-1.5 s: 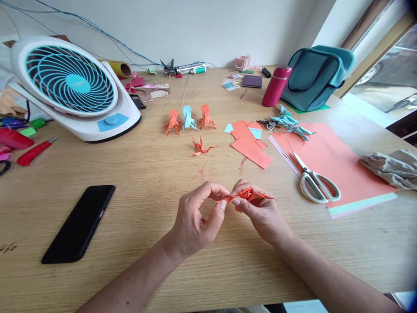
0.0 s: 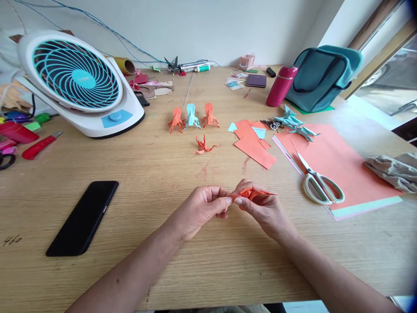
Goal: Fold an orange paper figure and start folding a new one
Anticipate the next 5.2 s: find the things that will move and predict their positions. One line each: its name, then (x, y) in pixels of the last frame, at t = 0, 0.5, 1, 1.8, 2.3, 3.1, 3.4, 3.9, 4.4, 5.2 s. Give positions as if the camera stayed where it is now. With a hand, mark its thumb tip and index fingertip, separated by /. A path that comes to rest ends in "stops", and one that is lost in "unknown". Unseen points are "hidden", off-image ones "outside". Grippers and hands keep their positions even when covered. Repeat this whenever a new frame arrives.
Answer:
left hand: (238, 202)/(237, 205) (237, 200)/(239, 206) (238, 204)/(232, 207) (233, 202)/(231, 208) (235, 202)/(230, 210) (230, 200)/(234, 209) (230, 200)/(234, 208) (228, 199)/(232, 207) (227, 196)/(232, 195) (226, 195)/(233, 200)

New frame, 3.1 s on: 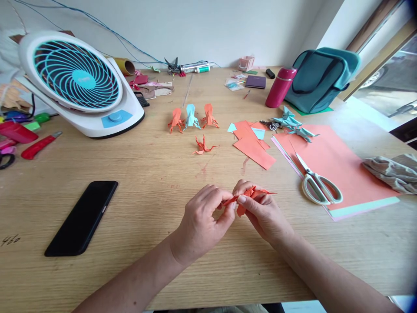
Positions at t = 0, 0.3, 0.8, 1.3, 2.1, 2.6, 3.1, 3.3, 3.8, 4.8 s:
left hand: (229, 201)/(233, 209) (229, 200)/(233, 209) (227, 199)/(231, 207) (226, 196)/(231, 195) (225, 196)/(231, 200) (229, 195)/(234, 200) (231, 198)/(234, 198) (234, 197)/(235, 195) (235, 198)/(234, 201) (226, 198)/(233, 200)

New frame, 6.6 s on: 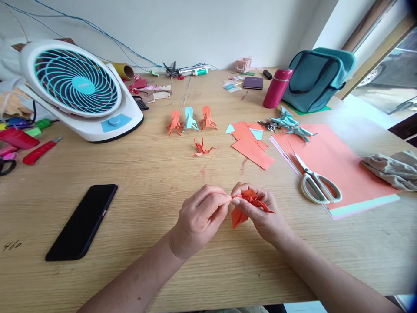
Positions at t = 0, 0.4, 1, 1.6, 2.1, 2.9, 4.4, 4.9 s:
orange origami figure: (246, 202) (247, 202) (252, 199) (249, 200) (248, 200) (250, 202) (249, 197) (242, 194)
left hand: (223, 201)/(232, 203) (225, 199)/(231, 203) (224, 199)/(234, 199) (225, 198)/(230, 202) (227, 196)/(231, 201) (228, 199)/(233, 200) (223, 195)/(226, 201) (220, 191)/(219, 201)
right hand: (231, 202)/(233, 203) (232, 202)/(232, 202) (233, 198)/(235, 200) (233, 200)/(231, 201) (231, 199)/(234, 200) (231, 203)/(235, 204) (228, 200)/(229, 201) (232, 194)/(224, 191)

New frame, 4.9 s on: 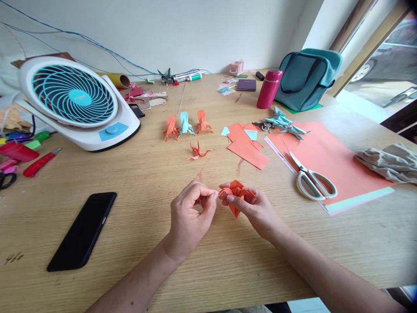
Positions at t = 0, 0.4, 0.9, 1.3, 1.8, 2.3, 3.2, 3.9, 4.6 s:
orange origami figure: (237, 195) (232, 193) (230, 196) (229, 197) (226, 192) (223, 194) (223, 190) (222, 192) (219, 192)
left hand: (215, 194)/(214, 203) (222, 197)/(220, 196) (220, 195)/(220, 202) (222, 195)/(224, 200) (221, 193)/(217, 190) (219, 192)/(215, 199) (222, 193)/(220, 199) (223, 193)/(220, 197) (225, 194)/(218, 201)
right hand: (226, 195)/(220, 193) (226, 196)/(222, 197) (224, 197)/(221, 190) (221, 201)/(219, 189) (227, 196)/(227, 198) (224, 198)/(227, 198) (227, 197)/(226, 198) (225, 199)/(228, 199) (223, 199)/(226, 203)

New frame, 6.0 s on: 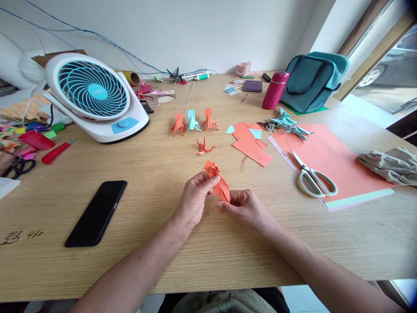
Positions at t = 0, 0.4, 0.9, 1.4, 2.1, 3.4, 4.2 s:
orange origami figure: (218, 181) (211, 182) (224, 197) (230, 205) (231, 210) (226, 203) (226, 201)
left hand: (221, 177)/(215, 184) (216, 173)/(210, 179) (231, 195)/(222, 200) (225, 205)/(227, 204) (230, 245)/(234, 217) (219, 213)/(228, 212) (220, 216)/(226, 212)
right hand: (216, 206)/(227, 213) (231, 199)/(227, 196) (235, 210)/(221, 202) (240, 216)/(230, 212) (244, 233)/(233, 225) (234, 218)/(231, 219) (232, 217)/(228, 215)

